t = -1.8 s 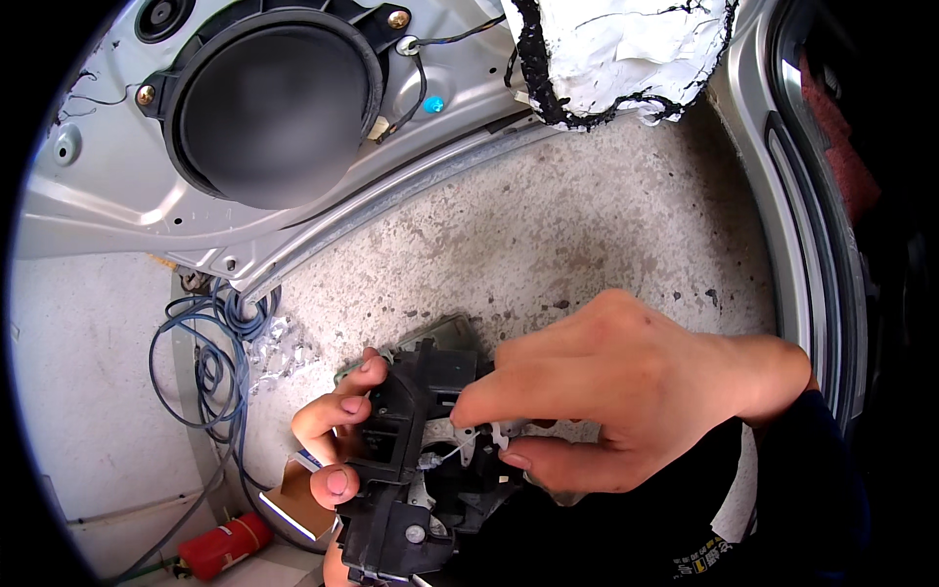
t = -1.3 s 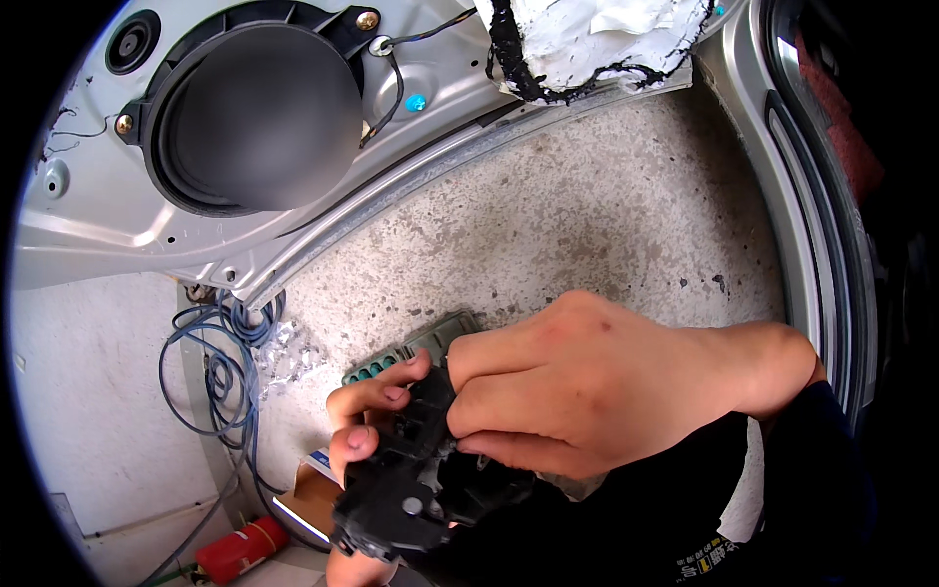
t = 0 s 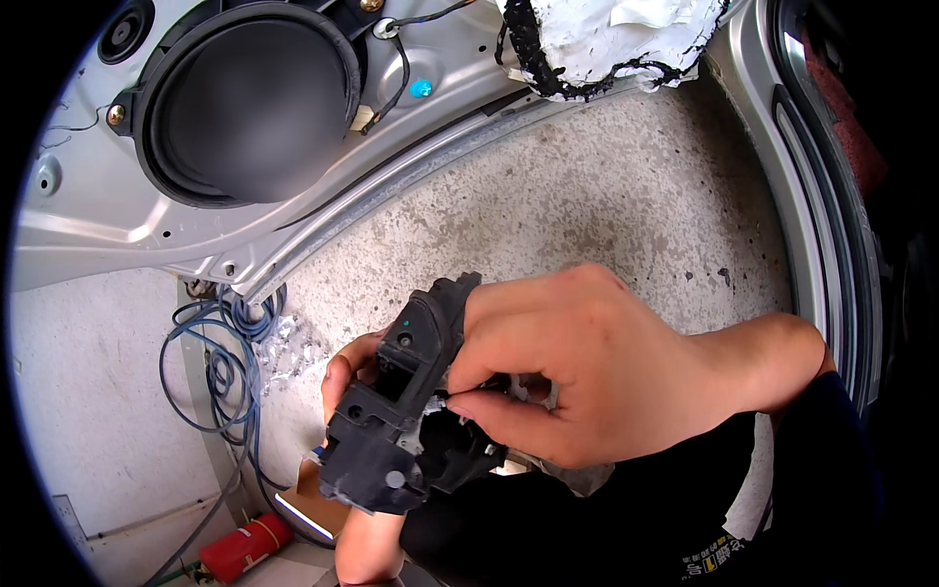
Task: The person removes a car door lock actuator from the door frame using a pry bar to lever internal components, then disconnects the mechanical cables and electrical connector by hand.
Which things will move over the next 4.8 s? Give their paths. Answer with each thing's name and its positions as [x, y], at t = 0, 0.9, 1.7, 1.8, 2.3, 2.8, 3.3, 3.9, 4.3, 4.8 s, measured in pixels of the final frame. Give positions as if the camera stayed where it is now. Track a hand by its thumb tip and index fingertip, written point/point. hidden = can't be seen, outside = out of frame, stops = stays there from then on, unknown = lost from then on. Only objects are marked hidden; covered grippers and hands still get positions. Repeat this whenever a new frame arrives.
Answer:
worn black door lock actuator with white label: [403, 404] [403, 416] [397, 398] [399, 394] [424, 383] [400, 396] [392, 372] [388, 377] [402, 335] [397, 361]
black latch release cable with white ends: [521, 389] [531, 405] [515, 359] [516, 356] [531, 328] [528, 363] [524, 402] [526, 379] [542, 334] [519, 360]
left hand: [307, 367]/[379, 335] [325, 360]/[392, 339] [422, 444]/[343, 329] [426, 445]/[347, 330] [432, 421]/[377, 320] [417, 436]/[355, 319] [417, 396]/[341, 312] [429, 382]/[338, 310] [428, 369]/[378, 330] [449, 405]/[294, 332]
right hand: [475, 403]/[475, 391] [486, 408]/[492, 395] [468, 372]/[471, 363] [469, 370]/[472, 361] [483, 342]/[472, 335] [473, 403]/[472, 391] [478, 402]/[487, 404] [475, 390]/[480, 386] [481, 347]/[491, 352] [462, 371]/[468, 372]

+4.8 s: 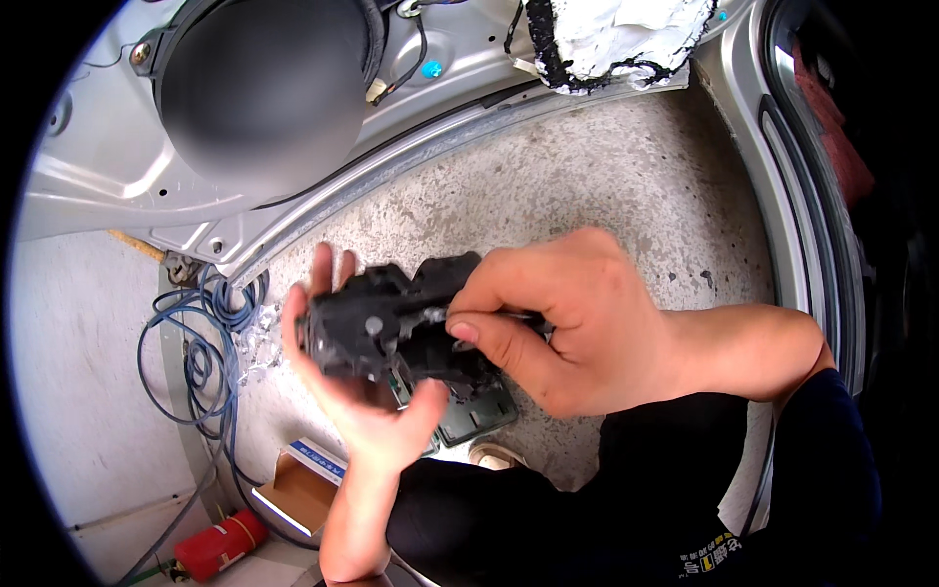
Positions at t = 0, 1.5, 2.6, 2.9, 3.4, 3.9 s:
worn black door lock actuator with white label: [396, 323] [426, 303] [423, 300] [439, 316] [477, 347] [469, 332]
black latch release cable with white ends: [525, 317] [445, 354] [505, 317] [463, 341] [541, 257] [556, 241]
left hand: [447, 372]/[289, 290] [438, 385]/[412, 356] [438, 369]/[420, 347] [468, 376]/[428, 356] [488, 407]/[456, 367] [480, 386]/[433, 357]
right hand: [467, 329]/[474, 329] [501, 386]/[506, 370] [486, 326]/[482, 317] [498, 322]/[494, 322] [493, 297]/[485, 289] [509, 258]/[507, 250]

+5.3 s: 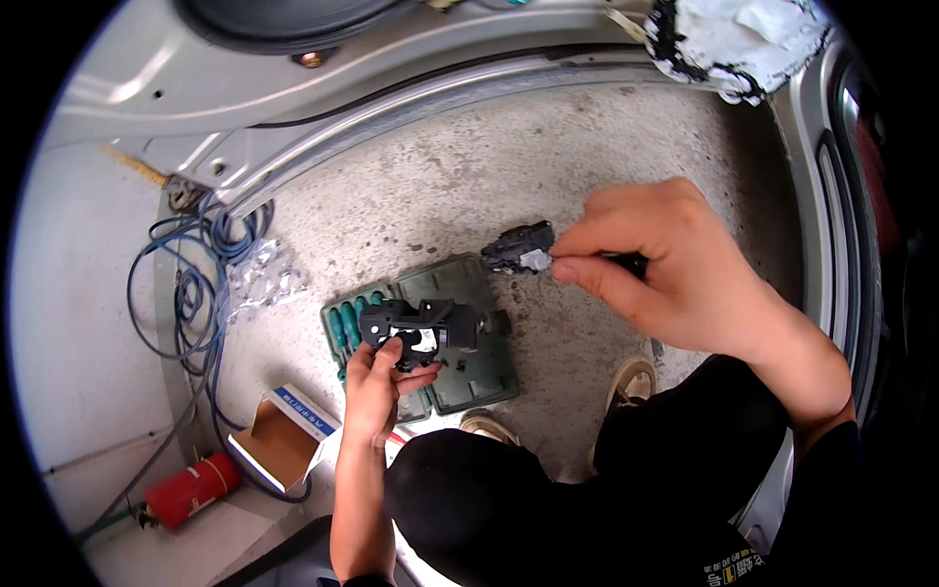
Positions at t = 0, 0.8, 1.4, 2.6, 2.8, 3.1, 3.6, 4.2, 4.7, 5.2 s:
new black door lock actuator with blue label: [425, 329] [274, 342] [245, 371] [301, 337] [299, 341] [302, 339] [326, 321] [315, 300] [313, 302] [345, 315]
black latch release cable with white ends: [624, 261] [294, 392] [387, 345] [336, 352] [338, 355] [423, 343] [378, 333] [355, 437] [450, 414] [510, 251]
left hand: [395, 338]/[404, 336] [270, 425]/[259, 376] [301, 430]/[249, 385] [317, 406]/[292, 347] [332, 412]/[290, 360] [363, 394]/[307, 358] [375, 372]/[334, 342] [279, 385]/[278, 335] [288, 383]/[285, 335] [259, 409]/[274, 319]
right hand: [575, 277]/[574, 269] [386, 426]/[375, 432] [331, 371]/[381, 376] [412, 380]/[366, 359] [418, 386]/[365, 366] [398, 348]/[384, 343] [422, 333]/[383, 312] [406, 407]/[361, 344] [408, 423]/[337, 297] [445, 389]/[440, 218]

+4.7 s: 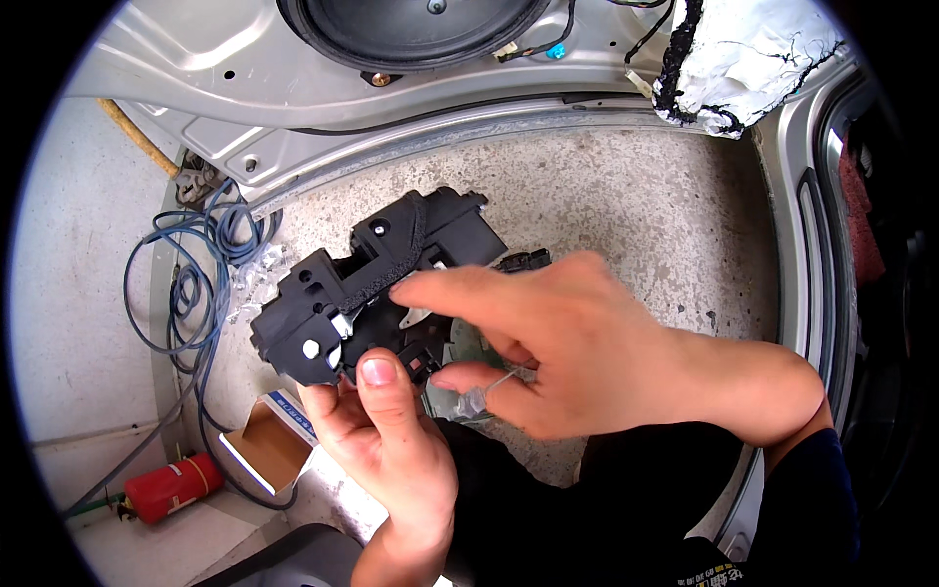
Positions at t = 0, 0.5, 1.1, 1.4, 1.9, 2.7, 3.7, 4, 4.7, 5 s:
new black door lock actuator with blue label: [374, 289] [407, 301] [404, 297] [393, 288] [395, 284] [378, 319] [364, 310] [393, 316] [433, 307] [442, 309]
black latch release cable with white ends: [496, 384] [545, 259] [545, 289] [536, 283] [522, 295] [554, 370] [527, 239] [567, 264] [565, 236] [575, 238]
left hand: [348, 357]/[338, 319] [319, 378]/[329, 303] [441, 358]/[380, 336] [434, 349]/[362, 319] [437, 358]/[362, 305] [419, 349]/[365, 305] [324, 417]/[261, 355] [270, 421]/[323, 390] [280, 355]/[335, 298] [289, 354]/[348, 295]
right hand: [454, 397]/[410, 282] [488, 368]/[488, 231] [457, 360]/[495, 246] [450, 356]/[474, 230] [445, 336]/[468, 228] [490, 238]/[493, 307] [498, 280]/[482, 286] [488, 354]/[489, 243] [506, 346]/[512, 226] [518, 344]/[508, 222]

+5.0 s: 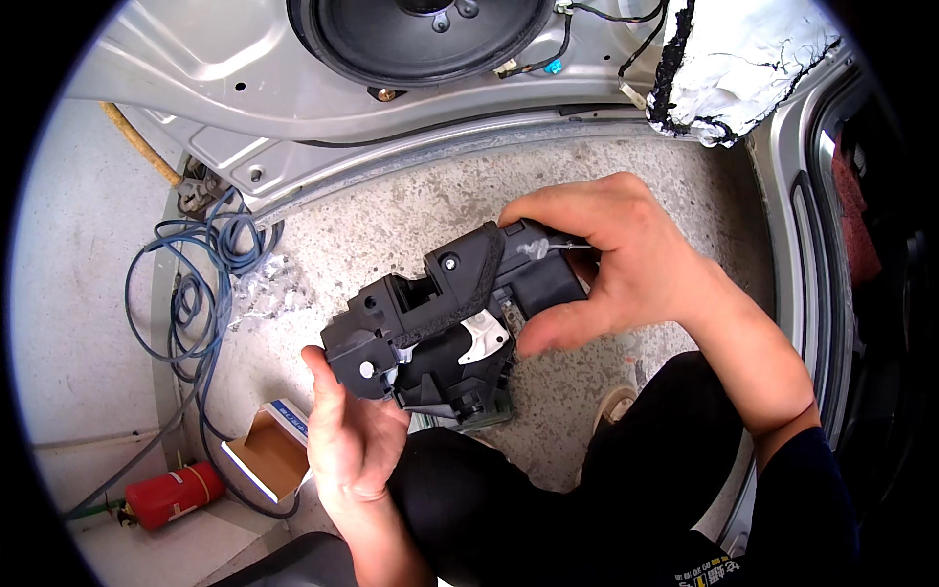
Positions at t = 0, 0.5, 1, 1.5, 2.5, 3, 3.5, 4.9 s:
new black door lock actuator with blue label: [448, 316] [444, 314] [459, 321] [416, 294] [423, 315] [428, 314] [430, 321] [445, 324]
black latch release cable with white ends: [572, 247] [568, 227] [574, 241] [559, 234] [432, 319] hidden hidden hidden
left hand: [300, 359]/[355, 303] [296, 339]/[360, 294] [308, 356]/[384, 310] [327, 326]/[388, 300] [339, 320]/[412, 301] [359, 323]/[427, 308] [402, 325]/[448, 318] [419, 330]/[455, 322]
right hand: [521, 347]/[509, 233] [521, 321]/[522, 244] [534, 342]/[524, 241] [563, 263]/[557, 193] [508, 337]/[462, 314] [508, 337]/[474, 318] [485, 343]/[463, 321] [509, 345]/[509, 335]

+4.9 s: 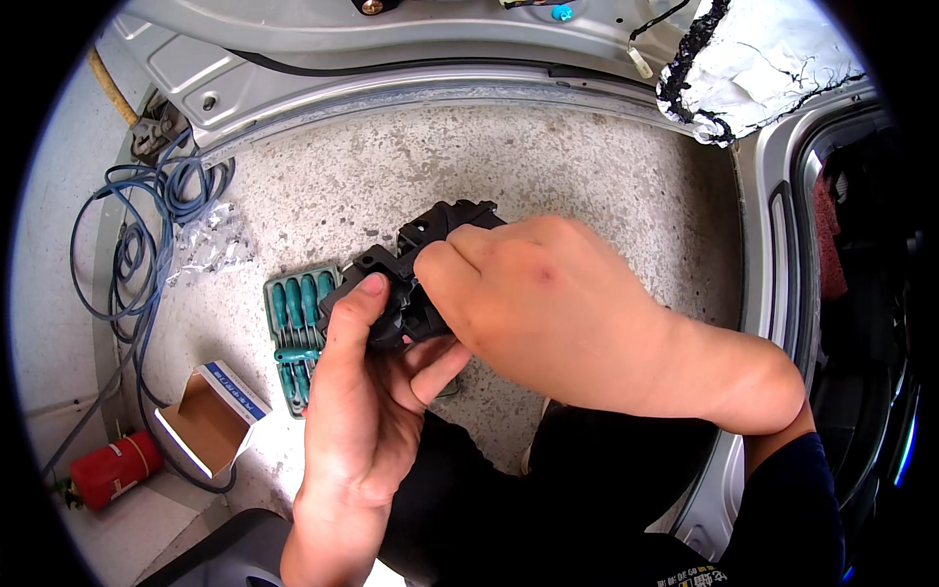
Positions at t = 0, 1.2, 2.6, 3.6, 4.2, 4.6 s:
new black door lock actuator with blue label: [402, 276] [279, 240] [281, 258] [278, 283] [319, 272] [322, 248]
black latch release cable with white ends: hidden [442, 296] [498, 328] [510, 349] [672, 294] [711, 302]
left hand: [370, 279]/[413, 275] [212, 331]/[255, 261] [227, 384]/[249, 280] [237, 438]/[244, 297] [265, 429]/[266, 293] [225, 354]/[276, 270]
right hand: [478, 307]/[482, 294] [480, 317]/[477, 306] [460, 344]/[469, 322] [426, 375]/[425, 336] [429, 373]/[443, 374] [407, 335]/[428, 356]

